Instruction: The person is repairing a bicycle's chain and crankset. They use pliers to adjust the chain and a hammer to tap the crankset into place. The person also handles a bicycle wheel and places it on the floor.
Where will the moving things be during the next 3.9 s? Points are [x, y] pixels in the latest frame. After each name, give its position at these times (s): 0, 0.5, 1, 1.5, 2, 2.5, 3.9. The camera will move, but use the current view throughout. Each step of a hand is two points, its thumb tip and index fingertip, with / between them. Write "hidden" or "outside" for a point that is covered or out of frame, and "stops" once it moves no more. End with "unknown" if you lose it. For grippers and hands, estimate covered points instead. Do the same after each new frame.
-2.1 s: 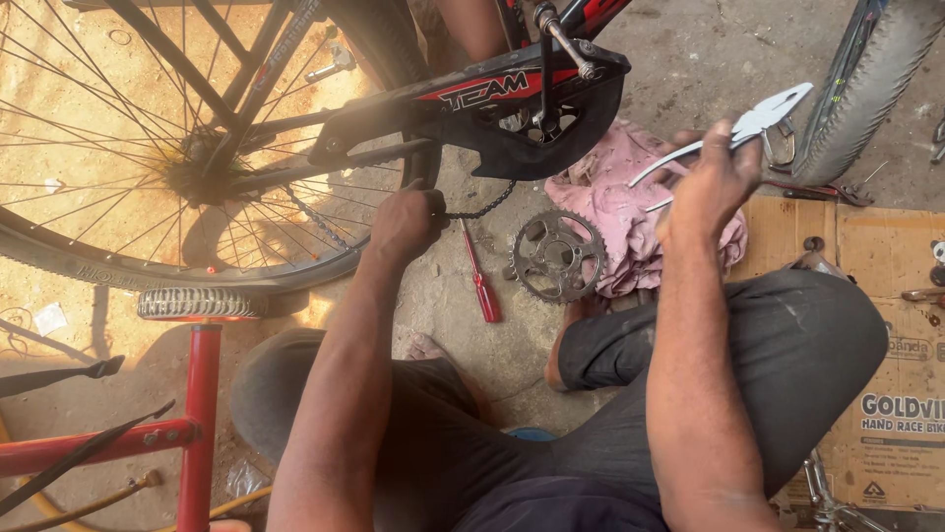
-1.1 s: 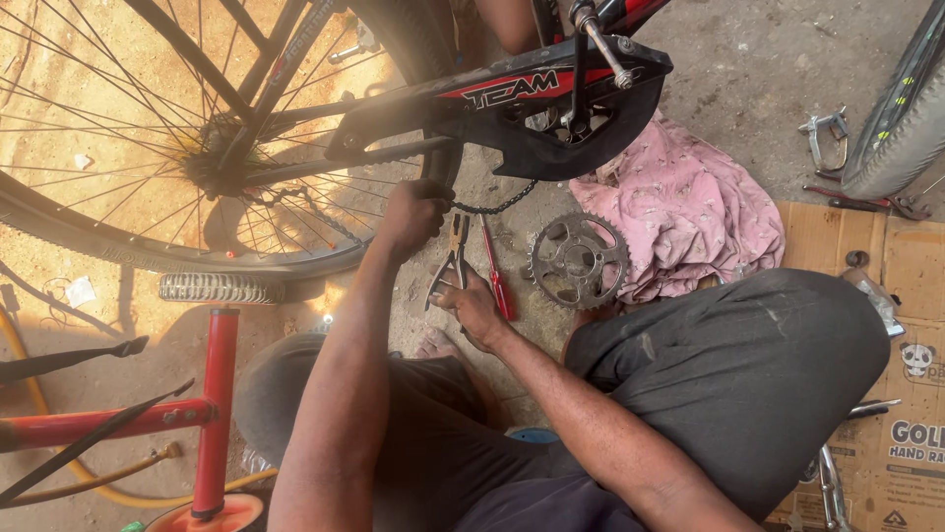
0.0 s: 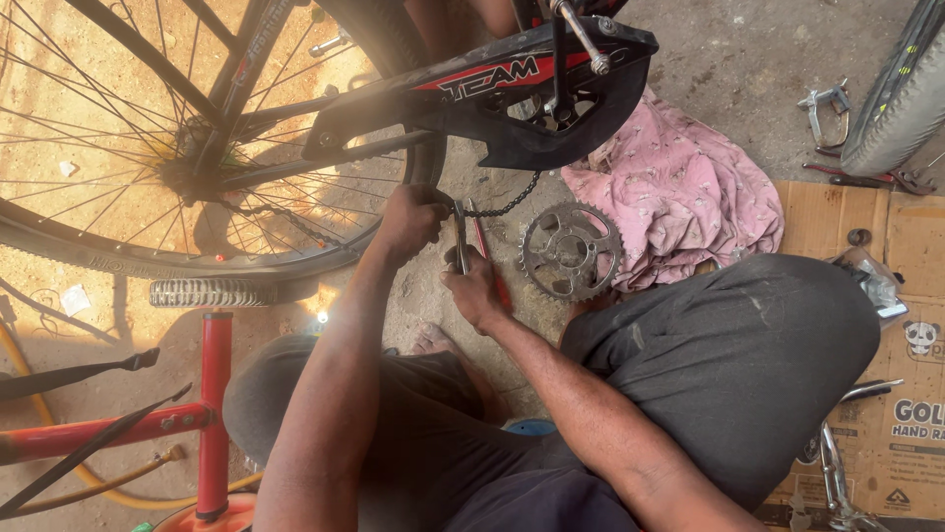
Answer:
metal pliers: [461, 239] [459, 235] [462, 232] [473, 233] [453, 271] [454, 264] [469, 255]
bicycle chain: [481, 213] [482, 204] [485, 205] [490, 212] [463, 227] [474, 223] [484, 221]
left hand: [443, 211]/[451, 206] [443, 205]/[448, 202] [446, 203]/[451, 200] [445, 210]/[448, 208] [434, 246]/[440, 243] [436, 230]/[442, 232] [448, 241]/[453, 237]
right hand: [445, 278]/[447, 262] [438, 254]/[441, 241] [441, 254]/[445, 230] [460, 251]/[455, 245] [442, 288]/[438, 284] [437, 283]/[444, 259] [456, 278]/[458, 266]

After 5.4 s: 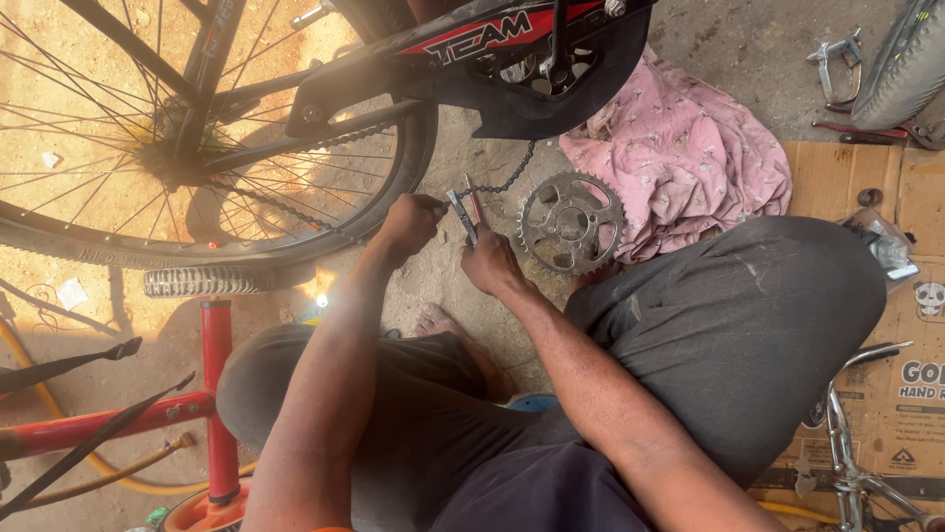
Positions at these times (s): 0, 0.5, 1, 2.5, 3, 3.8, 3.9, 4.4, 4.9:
metal pliers: [465, 220] [456, 216] [452, 231] [478, 238] [467, 269] stops
bicycle chain: [478, 189] [473, 184] [470, 191] [501, 200] [483, 184] [482, 157] [480, 142] [497, 190] [488, 206]
loose metal chainring: [570, 222] [570, 222] [570, 222] [570, 222] [570, 222] [570, 222] [570, 222] [520, 232] [514, 233]
left hand: [438, 211]/[444, 210] [437, 208]/[442, 208] [441, 219]/[443, 227] [458, 228]/[468, 224] [454, 198]/[461, 202] [449, 161]/[458, 172] [445, 157]/[457, 169] [487, 198]/[486, 209] [473, 197]/[463, 202]
right hand: [467, 252]/[482, 231] [457, 244]/[470, 233] [442, 254]/[453, 227] [465, 251]/[463, 241] [581, 179]/[608, 161] [500, 174]/[515, 164] [516, 165]/[519, 159] [503, 199]/[498, 186] [503, 218]/[504, 196]

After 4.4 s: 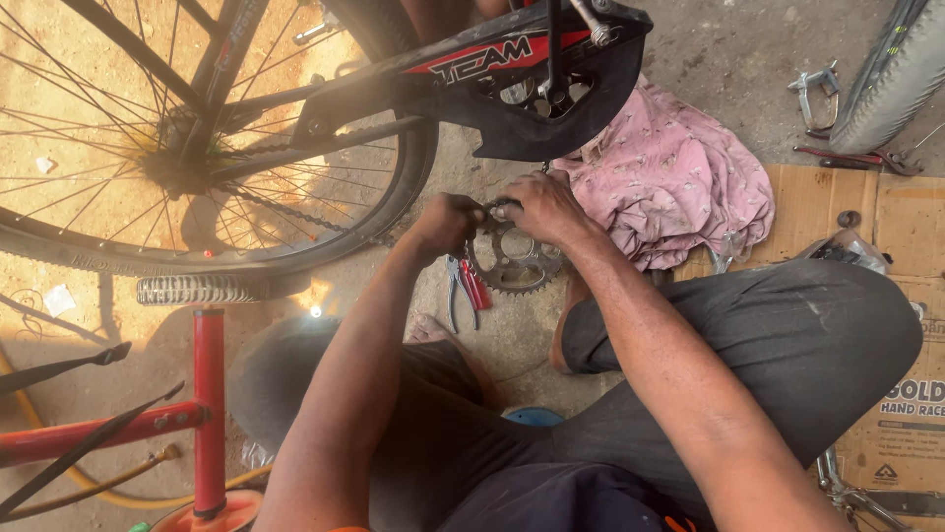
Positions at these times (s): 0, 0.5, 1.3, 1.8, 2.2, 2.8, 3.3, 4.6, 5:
bicycle chain: [493, 205] [484, 220] [493, 220] [488, 224] [488, 227] [491, 224] [490, 225] [480, 215] [475, 212]
claw hammer: hidden hidden hidden hidden hidden [787, 229] [807, 197] [529, 226] [530, 230]
left hand: [483, 213]/[482, 224] [469, 212]/[459, 217] [469, 209]/[452, 223] [464, 213]/[451, 228] [464, 214]/[454, 231] [464, 213]/[453, 231] [466, 211]/[450, 230] [473, 208]/[454, 222] [466, 206]/[454, 218]
right hand: [499, 214]/[495, 201] [498, 233]/[500, 211] [527, 218]/[523, 198] [724, 123]/[741, 103] [718, 273]/[726, 266] [805, 256]/[808, 238] [764, 273]/[775, 261] [542, 245]/[526, 210] [538, 254]/[534, 206]

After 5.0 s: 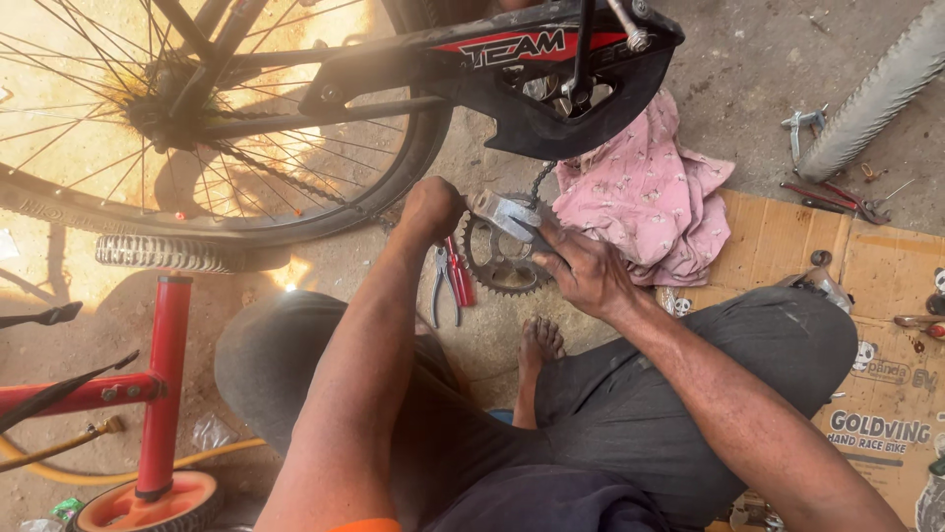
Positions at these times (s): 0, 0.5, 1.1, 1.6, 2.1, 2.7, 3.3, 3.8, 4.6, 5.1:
bicycle chain: [472, 207] [476, 205] [477, 210] [476, 212] [472, 207] [480, 209] [487, 210] [500, 215] [506, 189] [512, 197]
claw hammer: [532, 232] [526, 227] [531, 222] [529, 225] [528, 217] [530, 218] [550, 204] [600, 180] [585, 162] [585, 162]
pink cloth: [645, 192] [645, 192] [645, 192] [645, 192] [645, 192] [645, 192] [645, 192] [645, 192] [645, 192] [738, 156]
left hand: [464, 200]/[450, 210] [472, 197]/[451, 206] [470, 195]/[448, 206] [459, 203]/[450, 222] [460, 215]/[446, 218] [461, 202]/[449, 214] [462, 200]/[449, 213] [485, 222]/[456, 218] [478, 194]/[482, 183] [493, 189]/[491, 198]
right hand: [537, 257]/[540, 208] [536, 250]/[531, 208] [540, 244]/[537, 202] [532, 248]/[531, 205] [535, 243]/[534, 205] [538, 241]/[534, 199] [567, 229]/[562, 207] [619, 217]/[614, 187] [583, 266]/[571, 229] [819, 133]/[829, 109]

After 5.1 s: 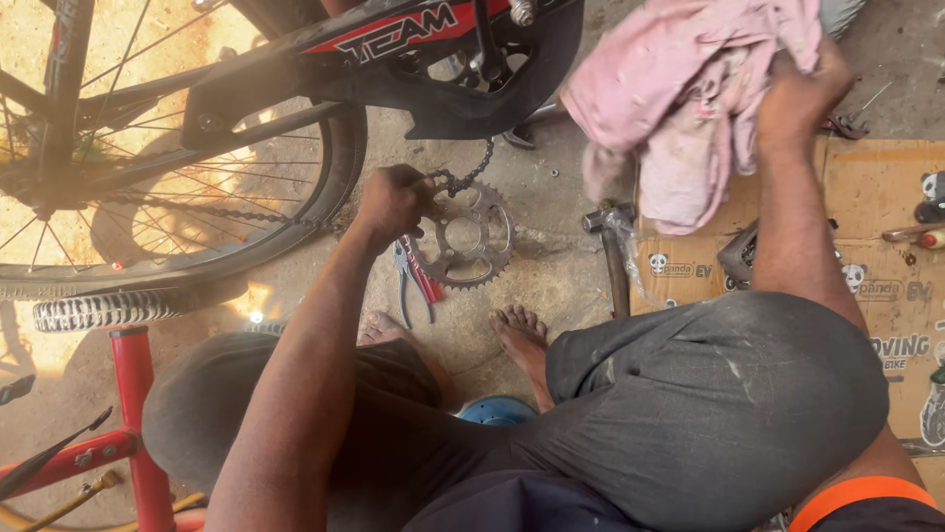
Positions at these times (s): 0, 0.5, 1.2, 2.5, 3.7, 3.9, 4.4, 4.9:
bicycle chain: [455, 183] [449, 190] [441, 191] [425, 207] [421, 210] [421, 209] [420, 209] [453, 203]
claw hammer: [534, 118] [534, 118] [534, 118] [534, 118] [534, 118] [534, 118] [534, 118] [523, 138]
pink cloth: [687, 96] [639, 114] stops
small metal socket: hidden hidden [524, 153] [431, 201] stops
left hand: [432, 179]/[434, 188] [417, 214]/[432, 207] [412, 208]/[422, 207] [419, 209]/[405, 226] stops
right hand: [770, 56]/[777, 27] [570, 192]/[548, 162] [521, 151]/[526, 155] [459, 219]/[460, 212] [440, 223]/[436, 200] [438, 223]/[433, 199] [439, 218]/[438, 193] [532, 126]/[522, 103]

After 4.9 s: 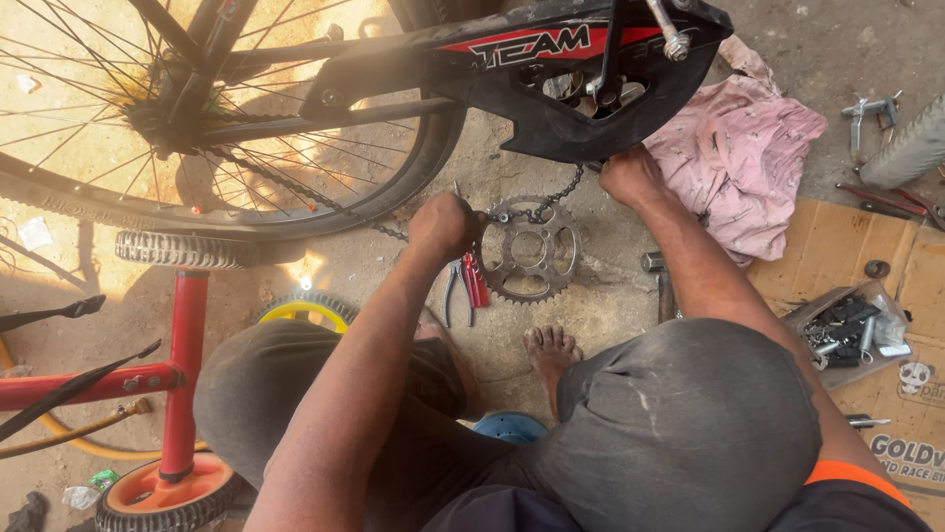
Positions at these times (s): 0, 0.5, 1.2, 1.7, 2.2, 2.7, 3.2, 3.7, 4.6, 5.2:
bicycle chain: [520, 216] [522, 216] [521, 211] [520, 210] [494, 211] [508, 211] [506, 212] [508, 210] [483, 174] [480, 185]
claw hammer: [602, 166] [621, 235] [672, 243] [611, 228] [548, 225] [577, 225] [571, 221] [571, 220] [616, 220] [591, 263]
left hand: [486, 218]/[467, 234] [489, 219]/[471, 241] [489, 214]/[467, 224] [488, 212]/[467, 223] [491, 213]/[470, 226] [479, 210]/[493, 187] [494, 215]/[495, 209] [498, 213]/[484, 211] [458, 174]/[456, 170] [444, 179]/[454, 189]
right hand: [610, 155]/[604, 131] [630, 223]/[623, 217] [663, 248]/[668, 232] [618, 261]/[619, 229] [574, 237]/[547, 204] [582, 249]/[589, 209] [570, 240]/[580, 207] [566, 237]/[579, 204] [608, 226]/[611, 227] [474, 181]/[450, 180]

